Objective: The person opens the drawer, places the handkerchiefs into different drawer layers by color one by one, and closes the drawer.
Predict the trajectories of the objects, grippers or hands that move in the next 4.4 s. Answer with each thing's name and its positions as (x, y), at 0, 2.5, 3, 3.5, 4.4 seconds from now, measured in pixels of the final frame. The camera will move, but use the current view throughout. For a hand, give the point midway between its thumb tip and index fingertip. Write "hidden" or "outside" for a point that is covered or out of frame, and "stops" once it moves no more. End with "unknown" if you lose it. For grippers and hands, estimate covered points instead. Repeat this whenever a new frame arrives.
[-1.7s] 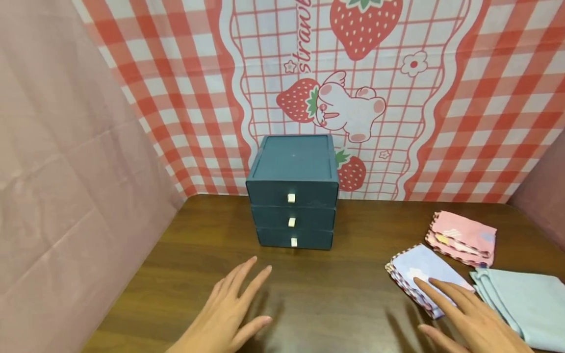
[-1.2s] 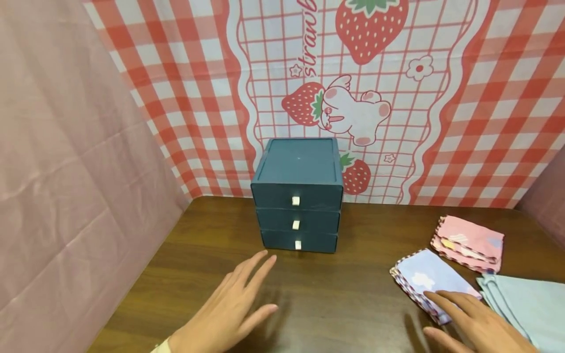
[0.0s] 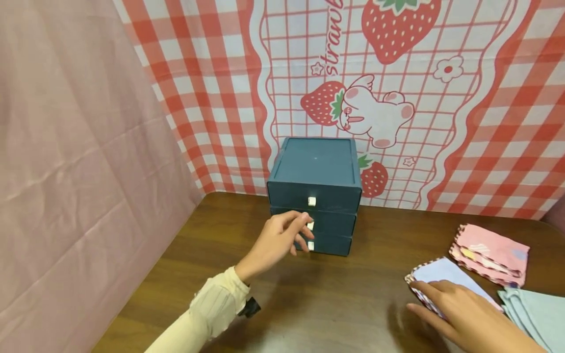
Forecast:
lavender handkerchief with white flower: (447, 281) hidden (451, 292) (451, 291) (449, 284)
left hand: (316, 218) (324, 211) (326, 215) (324, 220) (322, 235)

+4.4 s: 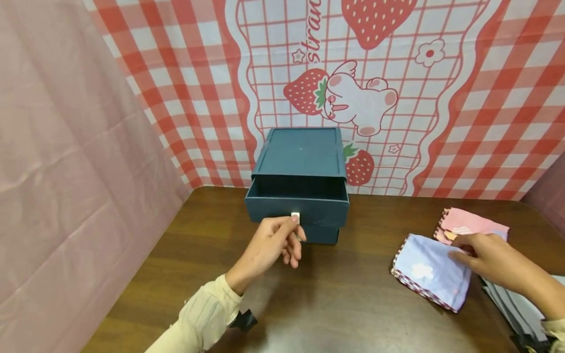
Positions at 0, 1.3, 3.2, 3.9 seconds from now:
teal plastic drawer with white tab handle: (298, 201) (296, 214) (290, 232) (291, 232)
lavender handkerchief with white flower: (433, 270) (425, 256) (421, 247) (415, 245)
left hand: (307, 227) (303, 255) (294, 289) (297, 286)
right hand: (456, 255) (448, 244) (439, 229) (442, 229)

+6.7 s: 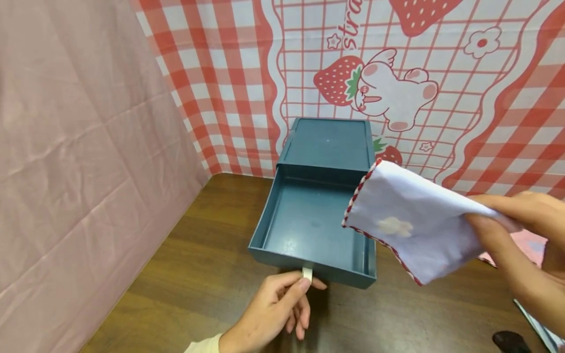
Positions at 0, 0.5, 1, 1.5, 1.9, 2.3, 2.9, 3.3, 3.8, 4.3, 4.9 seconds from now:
teal plastic drawer with white tab handle: (316, 227) (312, 227) (312, 232) (312, 237) (312, 238) (312, 240) (312, 242) (313, 248) stops
lavender handkerchief with white flower: hidden hidden (354, 208) (327, 210) (321, 210) (320, 215) (323, 211) (325, 218) (326, 215) (323, 220) (322, 218)

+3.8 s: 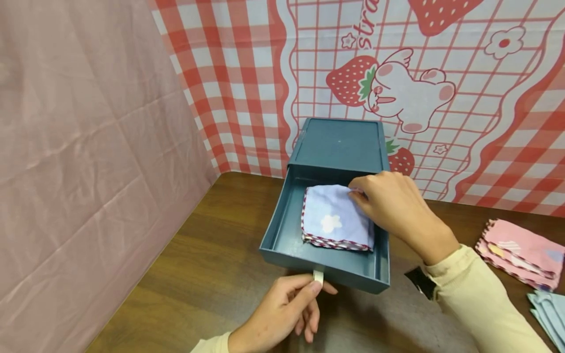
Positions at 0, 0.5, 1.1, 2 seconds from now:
right hand: (354, 193) (357, 196) (349, 233) (377, 235)

